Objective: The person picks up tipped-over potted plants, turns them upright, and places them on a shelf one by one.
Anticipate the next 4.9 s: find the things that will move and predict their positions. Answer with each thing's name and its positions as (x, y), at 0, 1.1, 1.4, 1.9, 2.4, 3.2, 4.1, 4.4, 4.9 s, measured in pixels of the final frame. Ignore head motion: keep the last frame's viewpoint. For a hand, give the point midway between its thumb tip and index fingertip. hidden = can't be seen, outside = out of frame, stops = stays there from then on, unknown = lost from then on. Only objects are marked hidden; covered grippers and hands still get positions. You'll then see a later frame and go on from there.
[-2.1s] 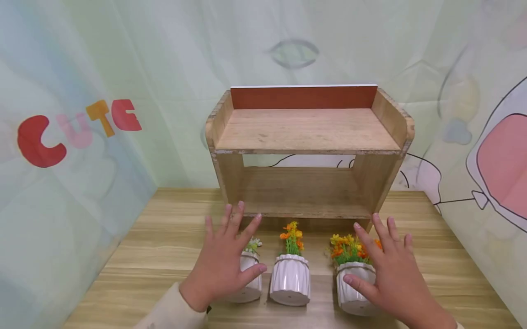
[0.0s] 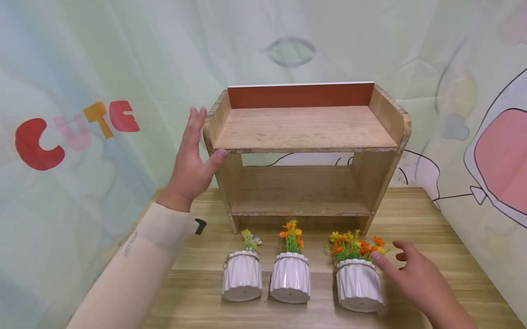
white pot with large orange and yellow flower bunch: (357, 271) (357, 271) (357, 271) (358, 270) (358, 270) (356, 269) (356, 262) (358, 256) (361, 248)
left hand: (208, 127) (202, 107) (207, 107) (207, 112) stops
right hand: (372, 245) (352, 270) (350, 271) (347, 269) (346, 271) (347, 270) (346, 262) (346, 257) (348, 249)

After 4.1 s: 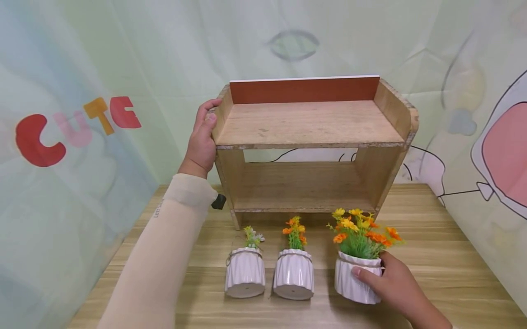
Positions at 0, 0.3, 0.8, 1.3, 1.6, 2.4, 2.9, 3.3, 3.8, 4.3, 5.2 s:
white pot with large orange and yellow flower bunch: (360, 260) (362, 253) (365, 245) (365, 238) stops
right hand: (350, 259) (350, 254) (352, 246) (350, 242) (351, 240) (349, 239) (349, 240) (348, 241) (348, 241) (356, 242) (356, 260)

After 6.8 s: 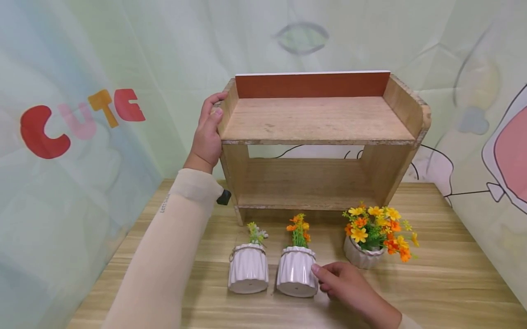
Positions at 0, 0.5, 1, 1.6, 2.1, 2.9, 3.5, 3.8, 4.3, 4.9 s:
white pot with small orange and yellow flower bunch: (297, 259) (297, 259) (297, 258) (298, 258) (297, 257) (300, 250) (303, 242) stops
right hand: (304, 268) (296, 270) (294, 271) (291, 268) (291, 270) (295, 258) (297, 250) (298, 247) (300, 244) (300, 249)

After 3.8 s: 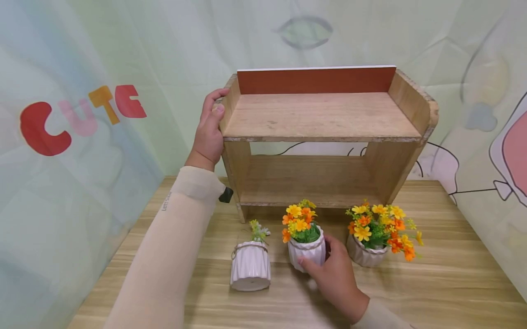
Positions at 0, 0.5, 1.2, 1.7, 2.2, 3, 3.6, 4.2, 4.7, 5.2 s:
right hand: (300, 245) (302, 242) (303, 247) (303, 249) (308, 254) (295, 268) (273, 279) (262, 275) (255, 269) (246, 264)

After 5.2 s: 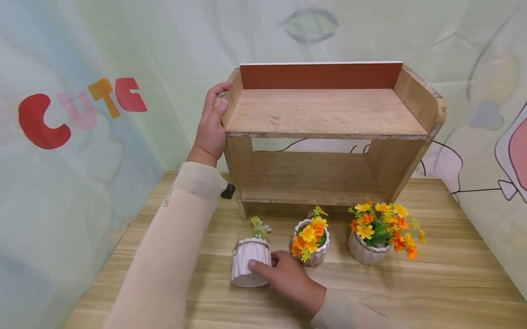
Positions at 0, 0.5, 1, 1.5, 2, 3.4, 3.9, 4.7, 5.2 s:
white pot with white flowers: (252, 254) (252, 253) (252, 254) (254, 250) (253, 245) stops
right hand: (247, 261) (243, 258) (243, 261) (248, 254) (248, 251) (251, 248) (260, 266) (322, 264) (361, 253)

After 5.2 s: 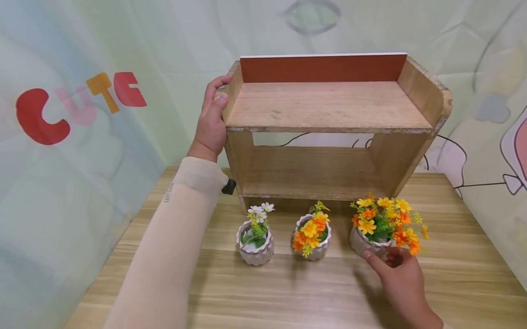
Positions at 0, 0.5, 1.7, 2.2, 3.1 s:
white pot with large orange and yellow flower bunch: (379, 228) (379, 228) (374, 229) (378, 217) (398, 168)
right hand: (363, 248) (363, 239) (359, 241) (357, 225) (373, 186)

